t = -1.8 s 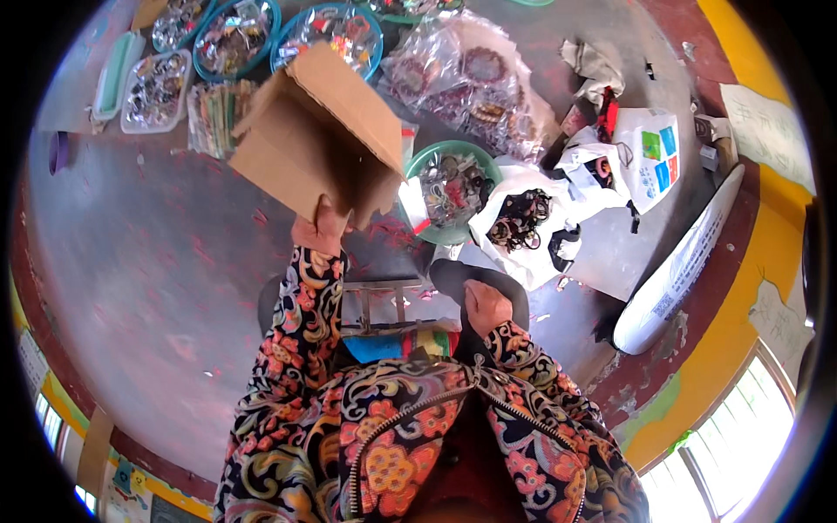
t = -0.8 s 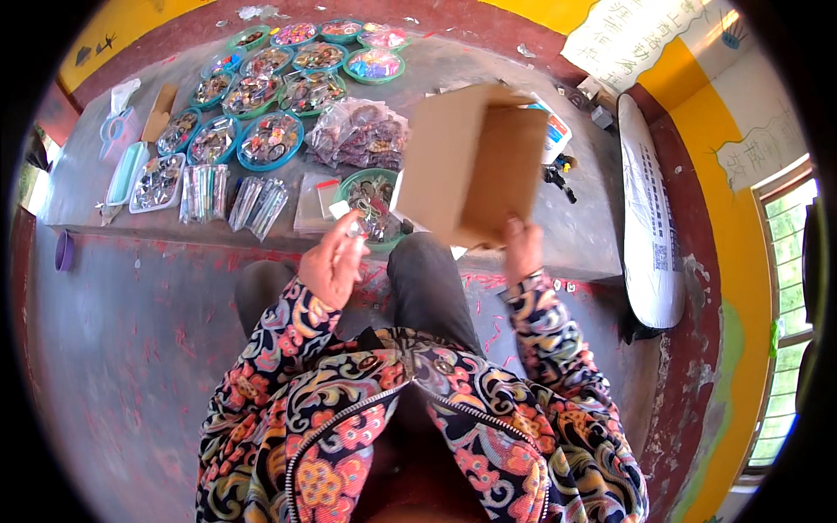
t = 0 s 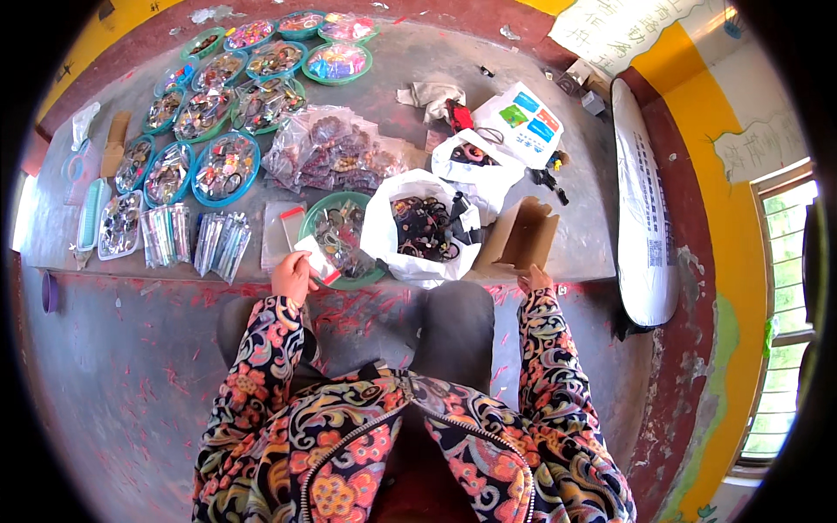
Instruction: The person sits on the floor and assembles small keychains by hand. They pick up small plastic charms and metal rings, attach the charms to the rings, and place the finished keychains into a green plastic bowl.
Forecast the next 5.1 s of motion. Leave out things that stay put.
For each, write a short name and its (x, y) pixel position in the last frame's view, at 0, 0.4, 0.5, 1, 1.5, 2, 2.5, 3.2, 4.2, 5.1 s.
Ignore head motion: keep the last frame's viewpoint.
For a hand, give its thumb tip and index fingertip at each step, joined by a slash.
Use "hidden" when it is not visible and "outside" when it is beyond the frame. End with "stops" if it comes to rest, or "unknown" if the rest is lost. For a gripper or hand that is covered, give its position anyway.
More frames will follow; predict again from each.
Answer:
open brown cardboard box: (519, 241) (519, 243) (543, 243) stops
small bunch of clear bags with red strip: (316, 260) (316, 260) (316, 260) (323, 259) (311, 231) (379, 343) (409, 347) (400, 346) (422, 424) (452, 441)
left hand: (301, 260)/(307, 257) (300, 249)/(303, 247) (308, 256)/(309, 256) (327, 249)/(309, 255) (322, 235)/(315, 235) (381, 326)/(389, 317) (410, 331)/(416, 311) (407, 326)/(413, 316) (402, 431)/(408, 405) (424, 446)/(435, 412)
right hand: (533, 264)/(527, 268) (546, 263)/(544, 254) (524, 274)/(521, 264) (437, 333)/(434, 328) (431, 326)/(429, 322) (427, 309)/(413, 308) (422, 317)/(431, 328) (421, 325)/(427, 322) (430, 390)/(420, 378) (433, 422)/(429, 423)

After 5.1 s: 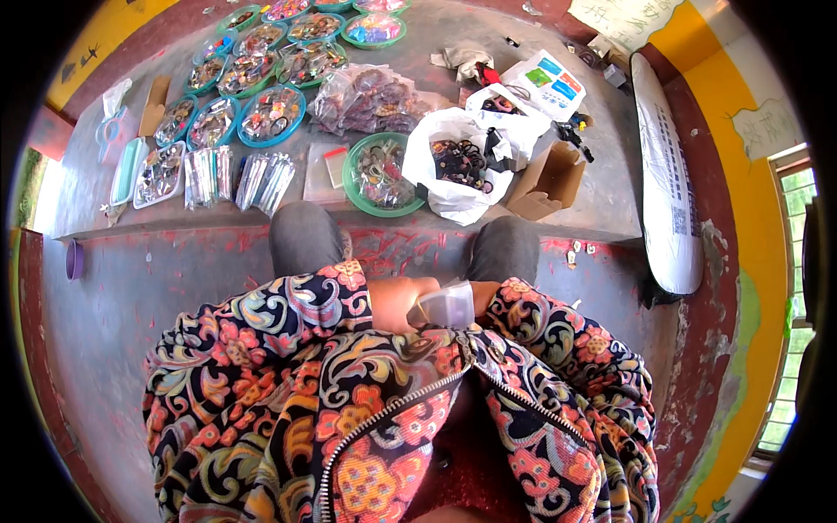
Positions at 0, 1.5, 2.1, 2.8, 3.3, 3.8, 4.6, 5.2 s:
small bunch of clear bags with red strip: (447, 306) (453, 304) (399, 236) (418, 240) (413, 243) (395, 236) (327, 178) (332, 152)
white tote bag with black handles: (458, 165) (458, 165) (458, 165) (458, 165) (458, 165) (458, 165) (457, 165) (484, 166)
left hand: (423, 339)/(435, 306) (414, 336)/(446, 311) (391, 218)/(424, 236) (419, 248)/(429, 248) (423, 253)/(430, 248) (405, 246)/(410, 242) (302, 191)/(299, 193) (342, 171)/(346, 168)
right hand: (433, 328)/(430, 333) (425, 308)/(424, 305) (442, 233)/(435, 240) (434, 240)/(441, 243) (443, 237)/(443, 240) (480, 205)/(471, 214) (466, 217)/(470, 219) (518, 224)/(519, 224)

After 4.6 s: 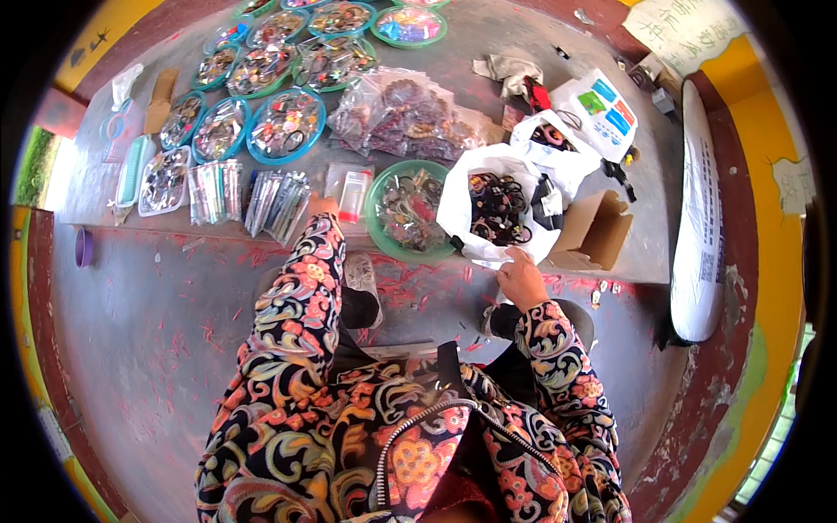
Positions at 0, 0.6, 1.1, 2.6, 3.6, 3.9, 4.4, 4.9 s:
single clear bag with red strip: hidden hidden (473, 289) (458, 313) (448, 319) (443, 333) (447, 324) (442, 321)
white tote bag with black handles: (500, 207) (528, 211) stops
left hand: (323, 203)/(320, 204) (371, 206)/(376, 201) (446, 349)/(456, 317) (445, 322)/(450, 316) (437, 316)/(450, 312) (434, 325)/(443, 321) (439, 320)/(446, 310) (432, 307)/(435, 300)
right hand: (502, 272)/(505, 272) (554, 285)/(554, 282) (513, 293)/(501, 301) (468, 328)/(465, 323) (459, 332)/(463, 332) (452, 349)/(456, 346) (461, 336)/(464, 328) (468, 342)/(463, 332)

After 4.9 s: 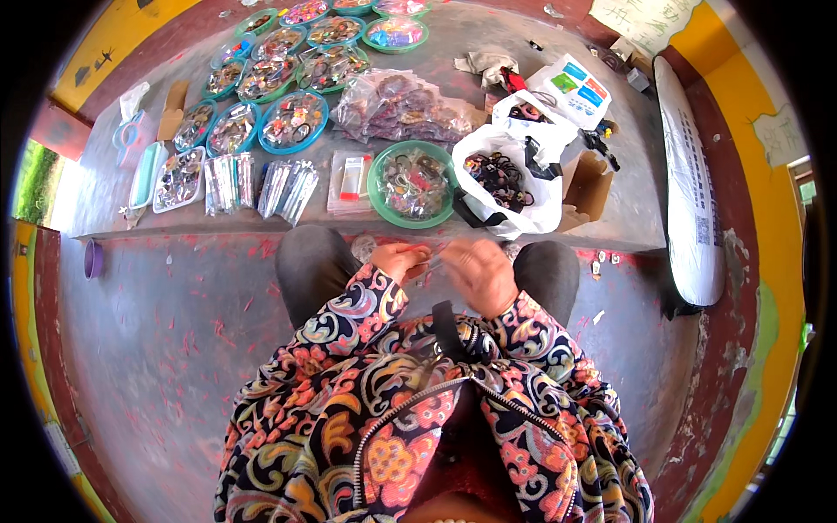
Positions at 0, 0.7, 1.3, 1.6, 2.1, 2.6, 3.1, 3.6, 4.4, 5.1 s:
single clear bag with red strip: (432, 259) (430, 268) (435, 269) (437, 267) (425, 233) (398, 217) (402, 222) (402, 214) (432, 234) (437, 257)
black elastic loop with bead charm: hidden hidden hidden hidden hidden hidden hidden (520, 171) (461, 237) (450, 261)
left hand: (423, 254)/(426, 249) (428, 260)/(428, 263) (433, 265)/(438, 264) (433, 259)/(443, 256) (406, 217)/(414, 218) (389, 206)/(399, 209) (394, 211)/(402, 216) (394, 205)/(405, 209) (425, 226)/(433, 231) (435, 259)/(436, 254)
right hand: (456, 269)/(448, 255) (443, 281)/(442, 270) (444, 281)/(443, 273) (445, 274)/(444, 263) (453, 241)/(446, 225) (509, 182)/(507, 179) (488, 190)/(485, 185) (523, 166)/(518, 164) (467, 230)/(458, 223) (456, 257)/(453, 254)

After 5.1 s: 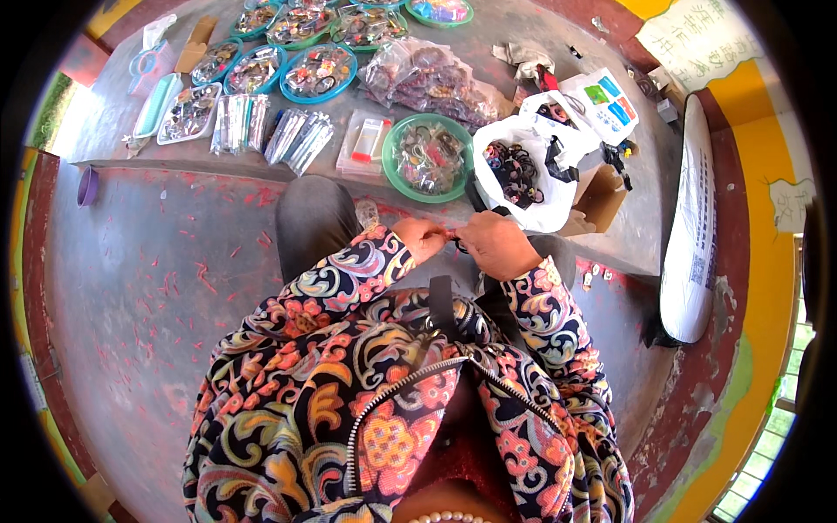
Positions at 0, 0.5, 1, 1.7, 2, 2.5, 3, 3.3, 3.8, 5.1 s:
single clear bag with red strip: (445, 237) (446, 240) (446, 243) (447, 248) (448, 247) (450, 214) (459, 224) (464, 229) (465, 232) (472, 231)
black elastic loop with bead charm: (460, 243) (459, 243) (455, 245) (456, 249) (454, 230) (451, 199) (464, 213) (472, 223) (466, 231) (476, 227)
left hand: (443, 238)/(444, 233) (444, 246)/(445, 237) (452, 257)/(456, 246) (457, 259)/(463, 249) (459, 252)/(464, 246) (453, 224)/(460, 208) (464, 236)/(471, 213) (468, 245)/(477, 222) (472, 243)/(480, 219) (472, 241)/(479, 230)
right hand: (468, 240)/(465, 237) (472, 245)/(473, 243) (465, 244)/(466, 235) (468, 248)/(464, 243) (467, 252)/(457, 242) (498, 232)/(487, 211) (492, 235)/(470, 223) (492, 235)/(473, 231) (483, 241)/(471, 237) (490, 244)/(480, 233)

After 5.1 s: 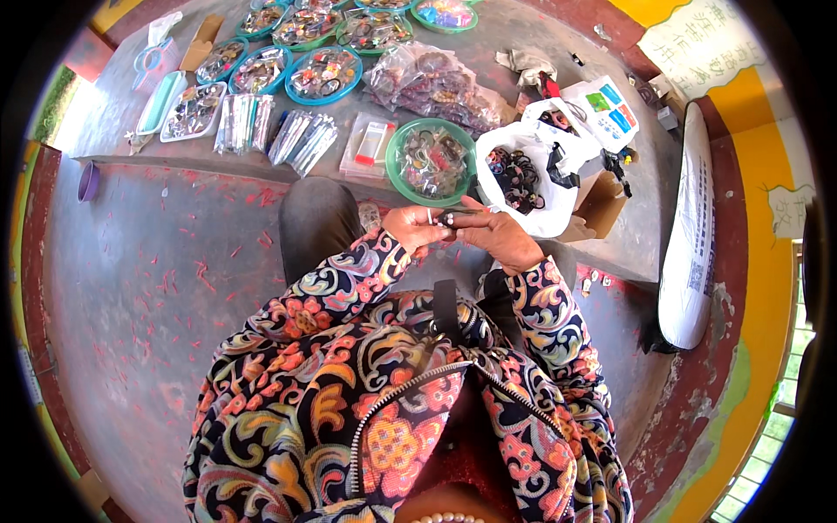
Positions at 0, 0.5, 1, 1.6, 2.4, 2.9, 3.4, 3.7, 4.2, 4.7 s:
single clear bag with red strip: (445, 224) (454, 235) (452, 210) (461, 222) (464, 221) (465, 215) (472, 222) (472, 225) (459, 221) (468, 231)
black elastic loop with bead charm: (449, 220) (458, 232) (452, 215) (460, 231) (461, 230) (466, 222) (472, 231) (472, 234) (462, 229) (469, 238)
left hand: (445, 233)/(452, 223) (449, 250)/(456, 240) (448, 229)/(457, 217) (458, 232)/(467, 219) (457, 216)/(469, 210) (454, 208)/(466, 206) (462, 210)/(472, 207) (460, 210)/(470, 210) (454, 208)/(463, 208) (471, 227)/(481, 217)
right hand: (462, 235)/(452, 225) (462, 245)/(453, 238) (484, 230)/(478, 204) (479, 232)/(473, 215) (476, 227)/(473, 218) (479, 219)/(485, 204) (492, 217)/(484, 217) (496, 216)/(488, 220) (502, 209)/(498, 205) (486, 227)/(483, 216)

